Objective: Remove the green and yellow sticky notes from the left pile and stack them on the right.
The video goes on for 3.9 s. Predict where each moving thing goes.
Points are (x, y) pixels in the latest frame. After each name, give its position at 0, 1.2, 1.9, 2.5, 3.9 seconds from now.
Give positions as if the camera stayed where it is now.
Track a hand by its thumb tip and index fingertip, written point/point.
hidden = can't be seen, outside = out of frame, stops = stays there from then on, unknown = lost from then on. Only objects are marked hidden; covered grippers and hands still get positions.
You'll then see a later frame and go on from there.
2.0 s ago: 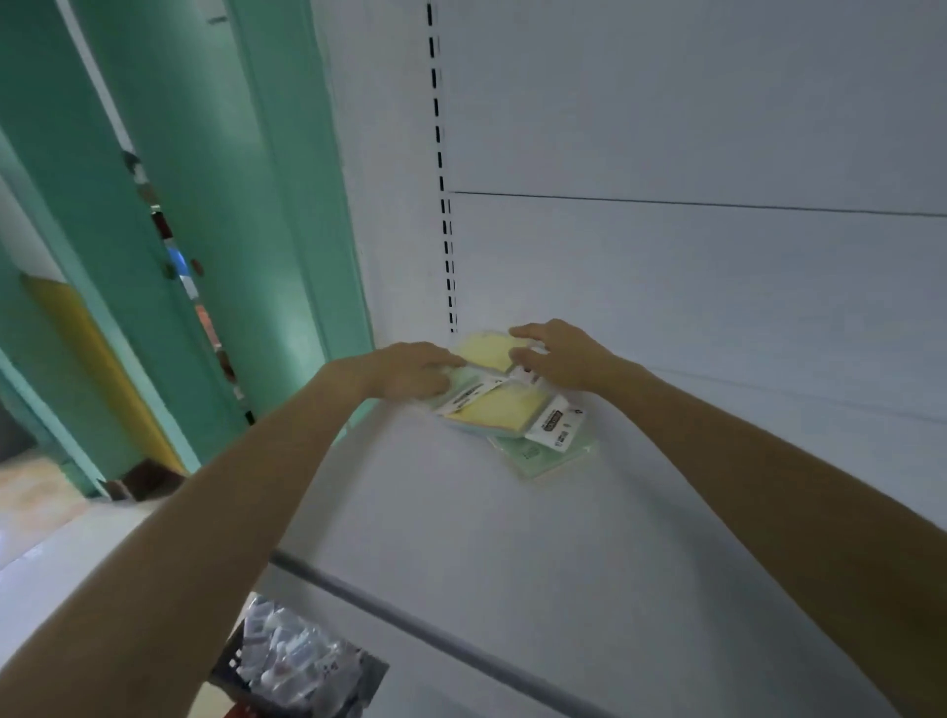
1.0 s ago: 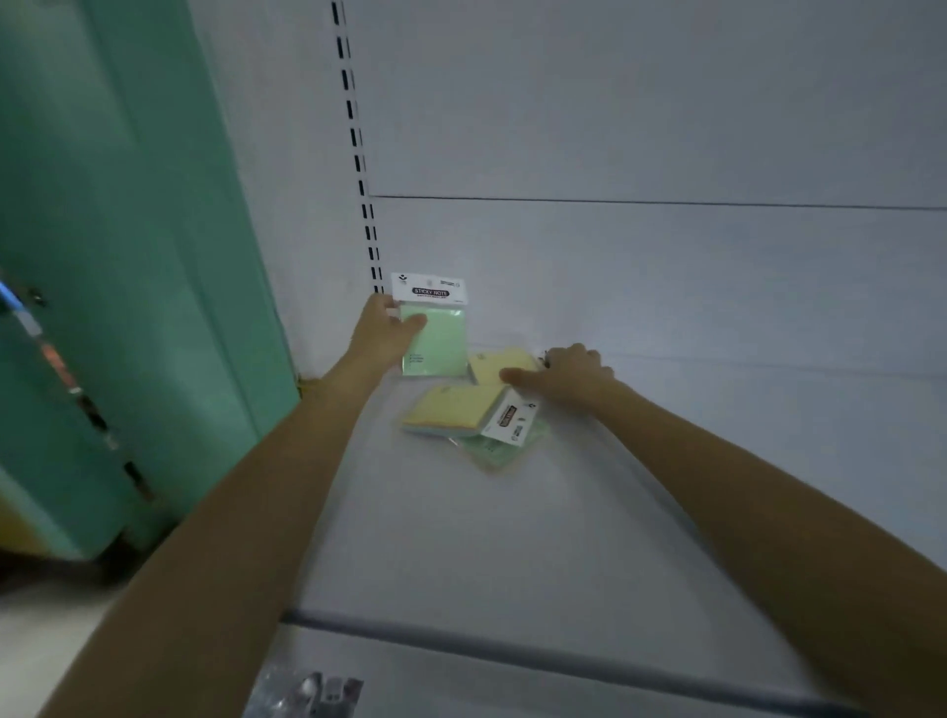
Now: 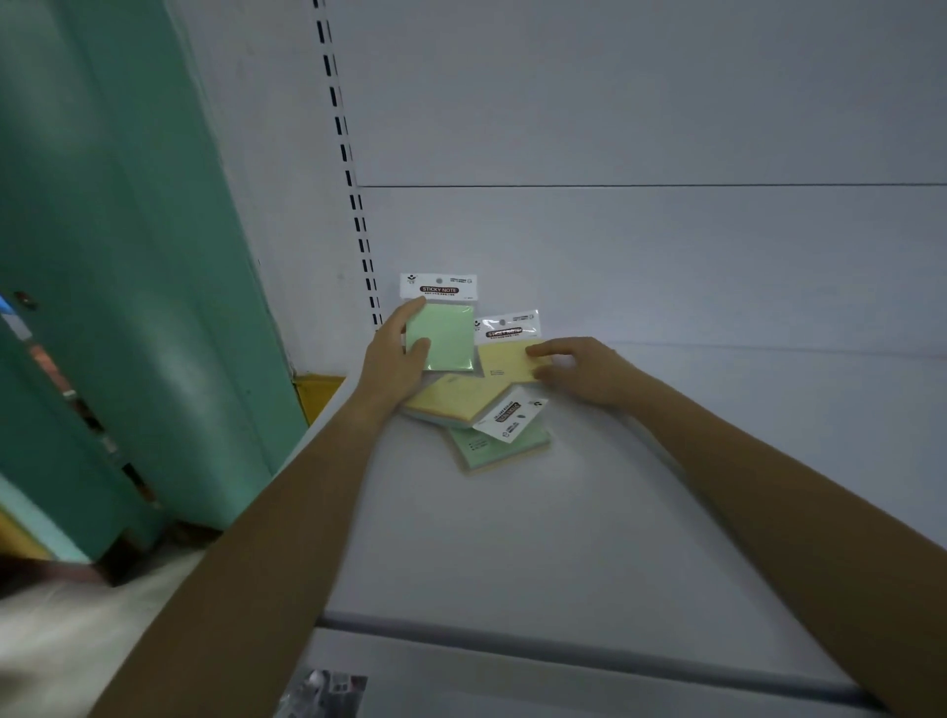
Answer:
green sticky note pack: (441, 326) (549, 290) outside outside outside
yellow sticky note pack: (511, 352) (699, 330) outside outside outside
left hand: (419, 337)/(420, 298) (525, 311)/(533, 257) outside outside outside
right hand: (532, 370)/(521, 350) (724, 362)/(702, 299) outside outside outside

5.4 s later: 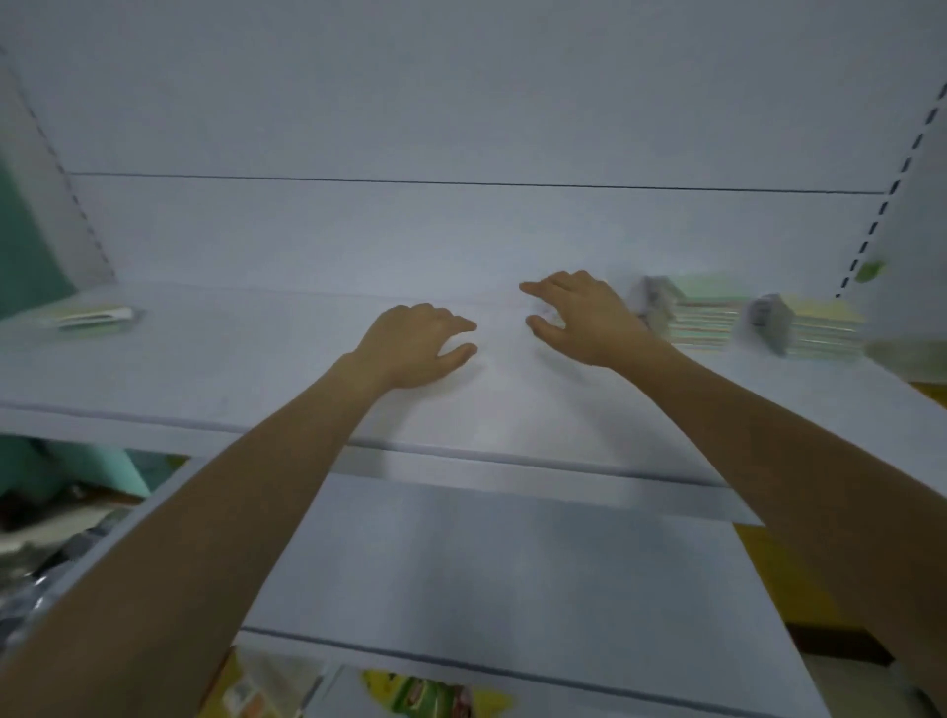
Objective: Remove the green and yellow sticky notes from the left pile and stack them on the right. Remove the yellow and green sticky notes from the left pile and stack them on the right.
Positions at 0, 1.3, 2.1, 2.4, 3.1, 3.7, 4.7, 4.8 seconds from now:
yellow sticky note pack: (81, 314) (81, 314) (60, 320) (66, 312) (83, 286) (280, 293) (689, 233) (711, 237)
green sticky note pack: (92, 324) (92, 324) (105, 327) (159, 311) (185, 296) (360, 322) (814, 343) (825, 355)
left hand: (474, 341)/(476, 316) (70, 308)/(101, 298) (53, 298)/(57, 282) (43, 297)/(76, 274) (57, 296)/(77, 261) (254, 309)/(269, 266) (666, 257)/(668, 207) (691, 255)/(690, 207)
right hand: (527, 315)/(523, 280) (70, 327)/(105, 301) (77, 333)/(131, 292) (140, 325)/(163, 286) (189, 320)/(192, 282) (359, 360)/(372, 309) (827, 390)/(839, 332) (842, 395)/(847, 342)

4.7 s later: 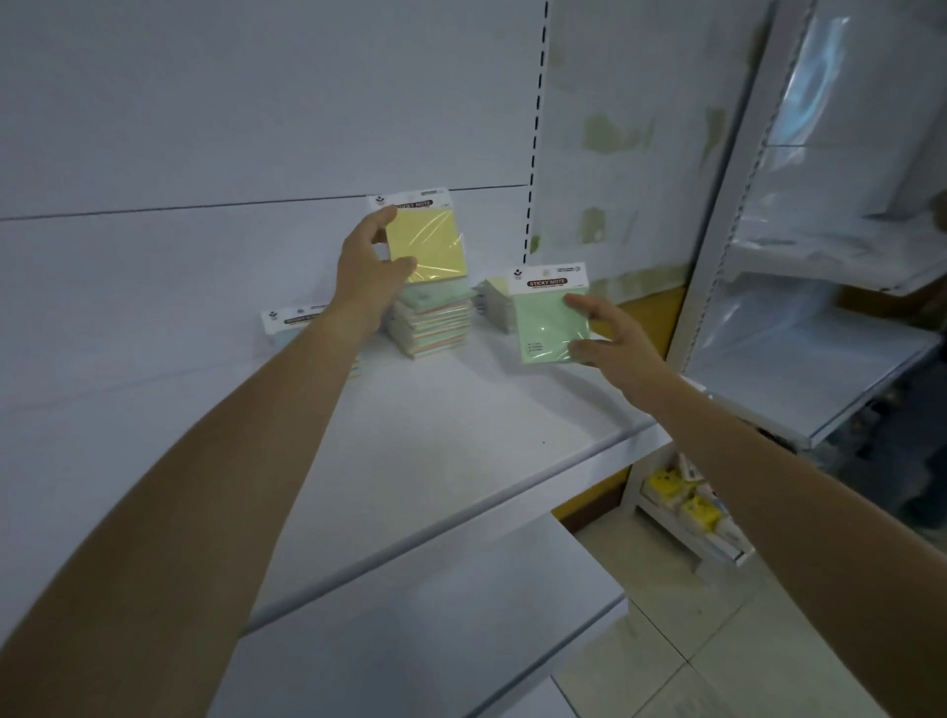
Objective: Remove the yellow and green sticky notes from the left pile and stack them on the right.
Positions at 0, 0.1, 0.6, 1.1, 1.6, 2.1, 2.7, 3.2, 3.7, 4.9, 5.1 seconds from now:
yellow sticky note pack: (423, 238) (443, 238) (513, 260) (520, 281) stops
green sticky note pack: (550, 317) (559, 323) (595, 310) (612, 299) (522, 260) (433, 256) (434, 279) stops
left hand: (413, 267)/(396, 214) (433, 260)/(415, 212) (515, 269)/(485, 243) (524, 264)/(500, 254) (439, 301)/(418, 296) (449, 395)/(420, 372) (454, 394)/(425, 377) (330, 376)/(292, 325) (313, 367)/(299, 341) (304, 354)/(274, 335) (274, 323)/(247, 294)
right hand: (571, 352)/(563, 304) (579, 352)/(567, 309) (617, 330)/(599, 296) (627, 320)/(617, 283) (544, 284)/(528, 245) (459, 268)/(443, 240) (455, 255)/(443, 231) (351, 382)/(340, 325) (354, 358)/(339, 334) (356, 358)/(346, 327) (341, 322)/(331, 285)

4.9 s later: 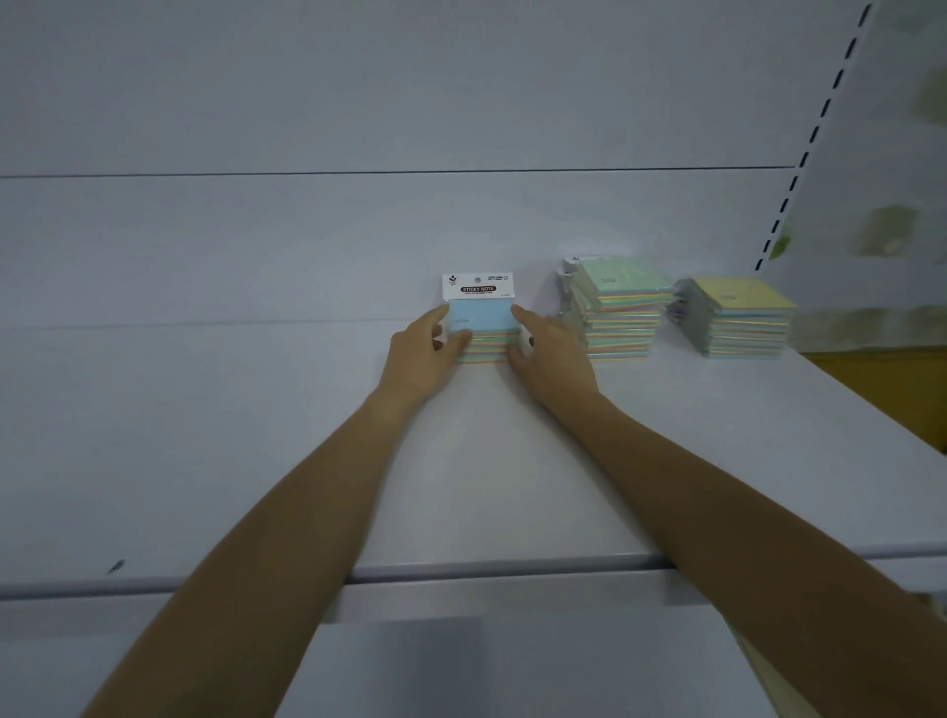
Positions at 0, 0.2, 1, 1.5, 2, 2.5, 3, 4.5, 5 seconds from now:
left hand: (464, 329)/(444, 304) (443, 294)/(428, 261) (610, 303)/(605, 273) (618, 307)/(591, 258) (608, 309)/(590, 262) (610, 329)/(598, 259) (610, 314)/(587, 257) (618, 324)/(580, 249) (750, 313)/(741, 258)
right hand: (513, 345)/(513, 310) (504, 306)/(504, 264) (652, 307)/(643, 281) (658, 320)/(668, 263) (663, 316)/(673, 263) (659, 340)/(670, 267) (649, 322)/(662, 268) (647, 325)/(677, 259) (778, 306)/(790, 251)

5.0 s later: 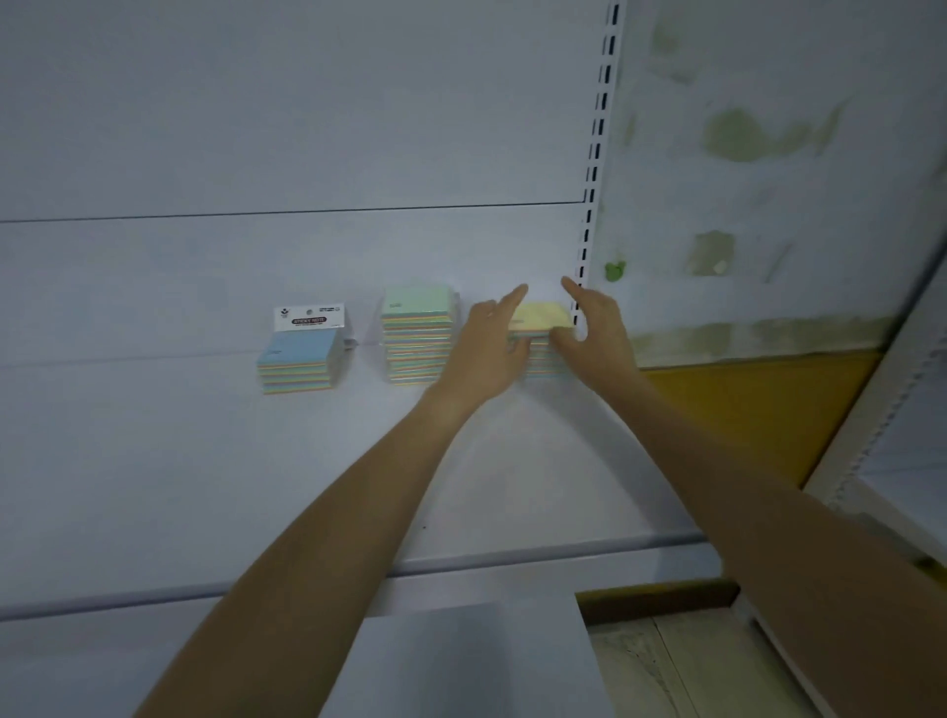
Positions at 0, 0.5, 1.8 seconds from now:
left hand: (525, 335)/(519, 286) (531, 337)/(524, 302) (495, 306)/(484, 249)
right hand: (555, 328)/(566, 277) (574, 336)/(580, 306) (550, 317)/(553, 263)

